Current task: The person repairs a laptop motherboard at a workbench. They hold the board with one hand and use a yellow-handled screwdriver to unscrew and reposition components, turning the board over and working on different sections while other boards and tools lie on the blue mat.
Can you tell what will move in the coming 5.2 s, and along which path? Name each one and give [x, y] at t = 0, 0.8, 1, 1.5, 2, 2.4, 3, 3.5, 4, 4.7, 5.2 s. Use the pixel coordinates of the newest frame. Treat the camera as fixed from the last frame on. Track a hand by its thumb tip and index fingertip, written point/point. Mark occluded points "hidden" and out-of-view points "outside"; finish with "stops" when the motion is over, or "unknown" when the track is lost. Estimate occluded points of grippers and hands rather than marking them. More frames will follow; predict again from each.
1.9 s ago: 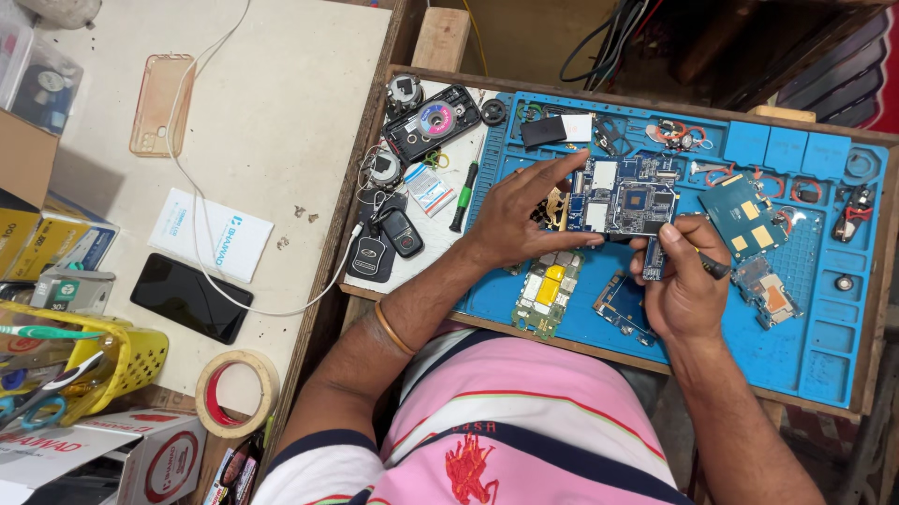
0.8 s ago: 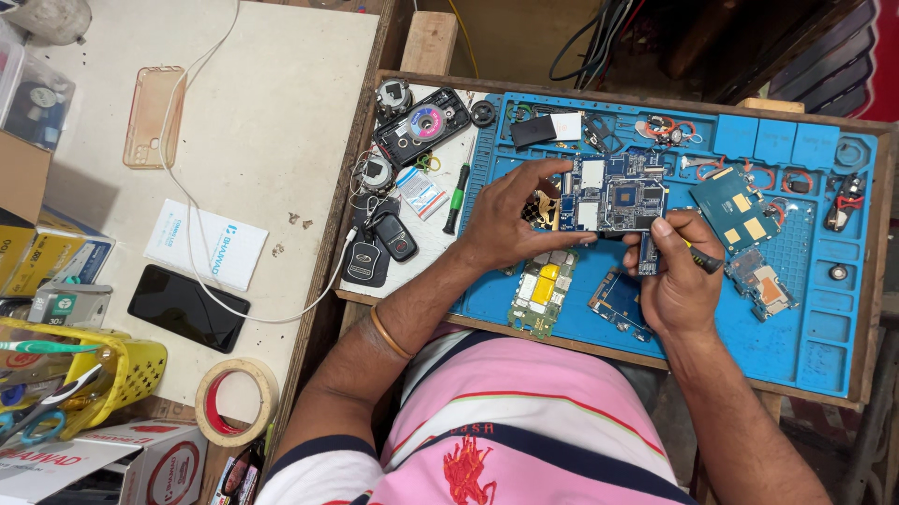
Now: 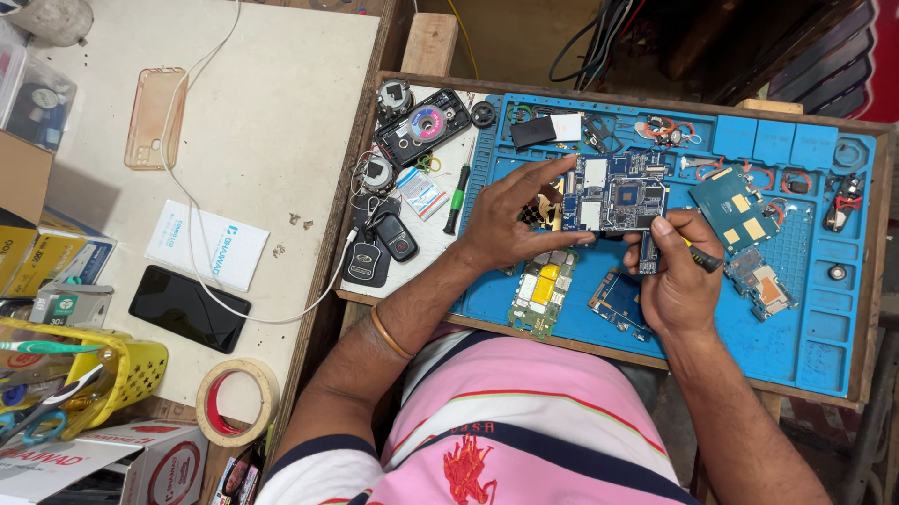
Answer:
blue L-shaped motherboard: [615, 194] [618, 192] [627, 195] [603, 251] [586, 240] [588, 245] [583, 242] [583, 248] [592, 258] [600, 258] [606, 254]
yellow-handled screwdriver: [695, 254] [719, 228] [655, 259] [619, 316] [623, 301] [621, 305] [622, 307] [618, 315] [607, 317] [613, 310] [619, 311]
left hand: [586, 246]/[573, 156] [591, 245]/[572, 168] [598, 246]/[584, 170] [563, 287]/[551, 212] [559, 288]/[543, 214] [558, 294]/[540, 222] [555, 293]/[531, 219] [554, 296]/[532, 222] [555, 302]/[543, 233] [565, 305]/[559, 238] [568, 300]/[559, 234]
right hand: [661, 224]/[654, 226] [719, 242]/[714, 219] [645, 260]/[643, 234] [604, 310]/[607, 286] [611, 297]/[614, 276] [611, 303]/[612, 283] [610, 305]/[612, 282] [609, 314]/[609, 290] [595, 322]/[597, 295] [599, 317]/[606, 282] [610, 316]/[610, 286]

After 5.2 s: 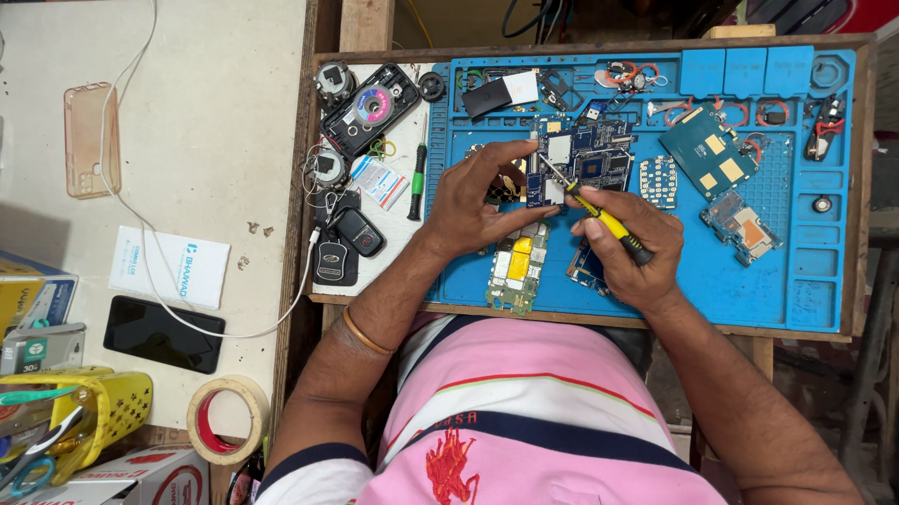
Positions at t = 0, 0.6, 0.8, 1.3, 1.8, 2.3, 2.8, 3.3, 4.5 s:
blue L-shaped motherboard: [580, 160] [568, 154] [567, 154] [571, 148] [570, 129] [582, 146] [568, 146] [558, 134] [558, 138]
yellow-handled screwdriver: [600, 215] [578, 228] [582, 220] [592, 224] [657, 169] [646, 198] [634, 192] [642, 184] [632, 153]
left hand: [549, 216]/[531, 145] [536, 209]/[520, 133] [538, 209]/[519, 134] [540, 202]/[521, 124] [546, 185]/[515, 106] [553, 201]/[531, 114] [543, 200]/[518, 119] [537, 187]/[503, 118] [531, 184]/[511, 113]
right hand: [591, 221]/[587, 191] [571, 233]/[563, 206] [574, 227]/[568, 200] [585, 227]/[576, 203] [648, 170]/[644, 147] [622, 187]/[612, 187] [611, 183]/[603, 175] [600, 207]/[633, 168] [579, 236]/[633, 130]

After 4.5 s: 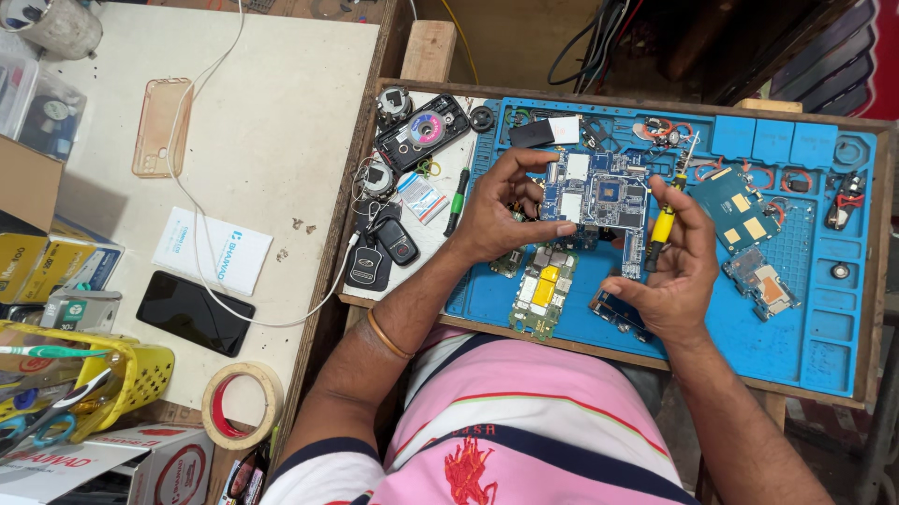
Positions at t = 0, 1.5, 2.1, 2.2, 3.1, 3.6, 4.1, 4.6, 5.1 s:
blue L-shaped motherboard: [597, 191] [589, 192] [590, 192] [590, 192] [589, 192] [580, 196] [578, 201] stops
yellow-handled screwdriver: [667, 213] [656, 216] [659, 218] [659, 219] [660, 224] [653, 222] [666, 218] [647, 213] [649, 214]
left hand: [566, 229]/[554, 162] [562, 223]/[549, 156] [561, 225]/[548, 156] [562, 224]/[549, 157] [560, 230]/[551, 155] [562, 246]/[562, 144] [561, 247]/[567, 151] stops
right hand: [608, 285]/[669, 192] [607, 286]/[658, 199] [608, 291]/[661, 198] [611, 289]/[661, 197] [607, 296]/[664, 203] [597, 295]/[654, 203] [611, 295]/[672, 195] [591, 315]/[651, 191] [589, 312]/[652, 193]

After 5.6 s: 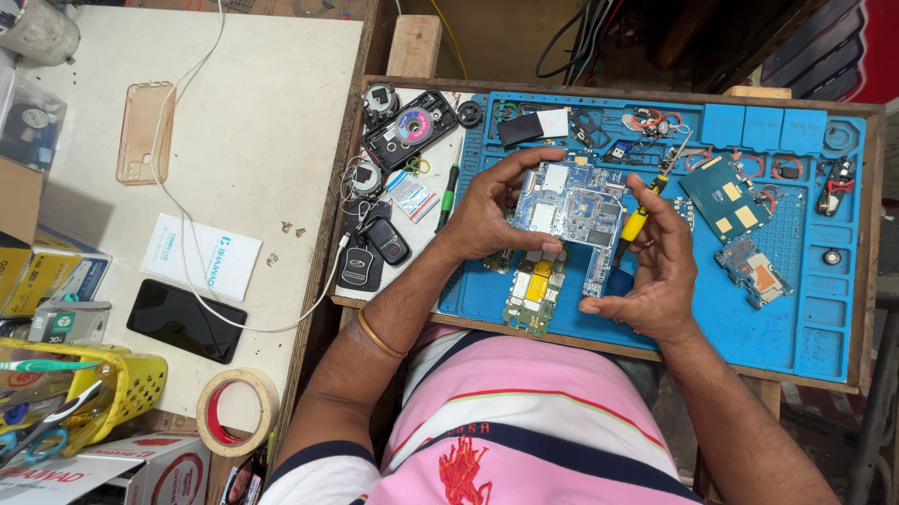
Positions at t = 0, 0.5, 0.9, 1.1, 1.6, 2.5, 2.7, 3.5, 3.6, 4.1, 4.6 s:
blue L-shaped motherboard: [572, 203] [578, 201] [590, 198] [594, 198] [592, 196] [581, 189] [577, 190] [563, 184] [559, 173] [558, 165] [544, 153]
yellow-handled screwdriver: [642, 215] [647, 215] [658, 212] [661, 211] [661, 209] [650, 203] [645, 200] [643, 197] [635, 199] [635, 212] [689, 198]
left hand: [557, 253]/[560, 155] [559, 243]/[552, 150] [558, 239]/[555, 156] [560, 239]/[557, 157] [559, 236]/[556, 154] [550, 226]/[544, 150] [552, 232]/[541, 154] [553, 233]/[542, 138] [552, 225]/[533, 129] [551, 215]/[528, 127] [544, 199]/[510, 117]
right hand: [583, 310]/[643, 193] [582, 305]/[650, 194] [594, 297]/[665, 189] [600, 295]/[669, 188] [603, 293]/[669, 185] [586, 294]/[655, 180] [595, 292]/[649, 176] [612, 285]/[656, 169] [607, 267]/[643, 177] [620, 236]/[631, 196] [628, 238]/[686, 193]

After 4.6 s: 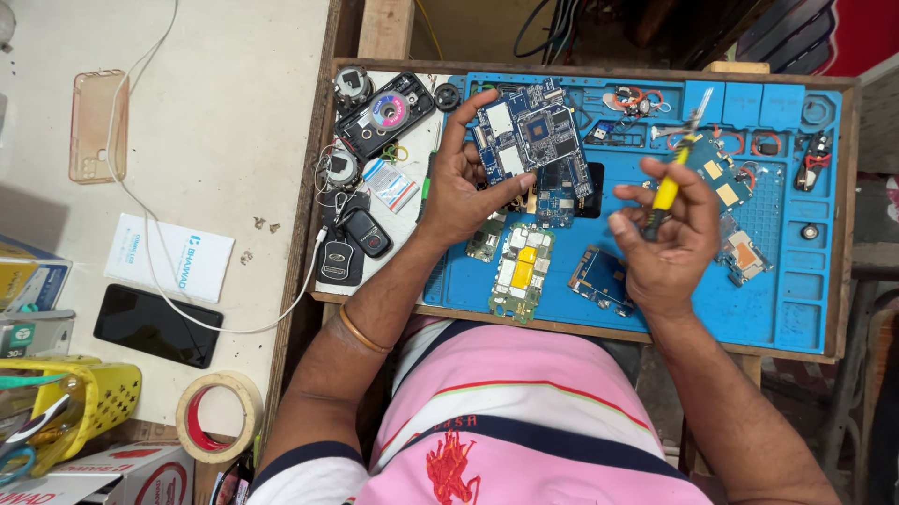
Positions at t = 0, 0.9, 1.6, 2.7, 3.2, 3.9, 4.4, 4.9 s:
blue L-shaped motherboard: [527, 132] [550, 161] [550, 161] [545, 148] [548, 149] [572, 164] [571, 168] [566, 174]
yellow-handled screwdriver: [673, 174] [651, 213] [670, 188] [627, 210] [631, 208] stops
left hand: [528, 180]/[490, 94] [541, 213]/[526, 119] [539, 211]/[525, 118] [538, 198]/[513, 104] [540, 200]/[514, 100] [547, 213]/[531, 121] [548, 221]/[522, 143] [550, 228]/[511, 164]
right hand: [613, 216]/[669, 169] [659, 224]/[647, 186] [663, 194]/[664, 162] [607, 215]/[608, 186] [600, 212]/[607, 190] [604, 210]/[607, 189] [612, 203]/[608, 184] [611, 205]/[608, 188]

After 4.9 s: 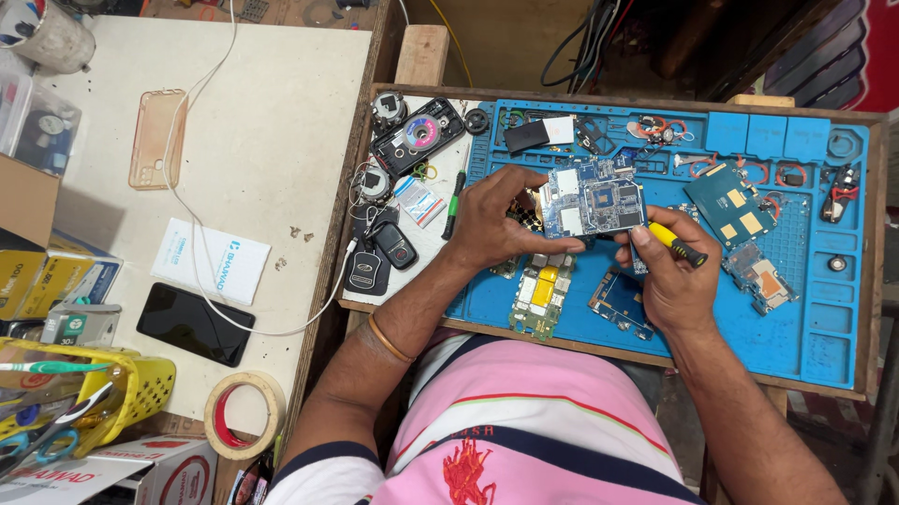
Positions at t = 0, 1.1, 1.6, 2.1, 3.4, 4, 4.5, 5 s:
blue L-shaped motherboard: [593, 199] [610, 190] stops
yellow-handled screwdriver: [663, 236] [677, 235] stops
right hand: [637, 231]/[634, 214] [651, 228]/[649, 209] stops

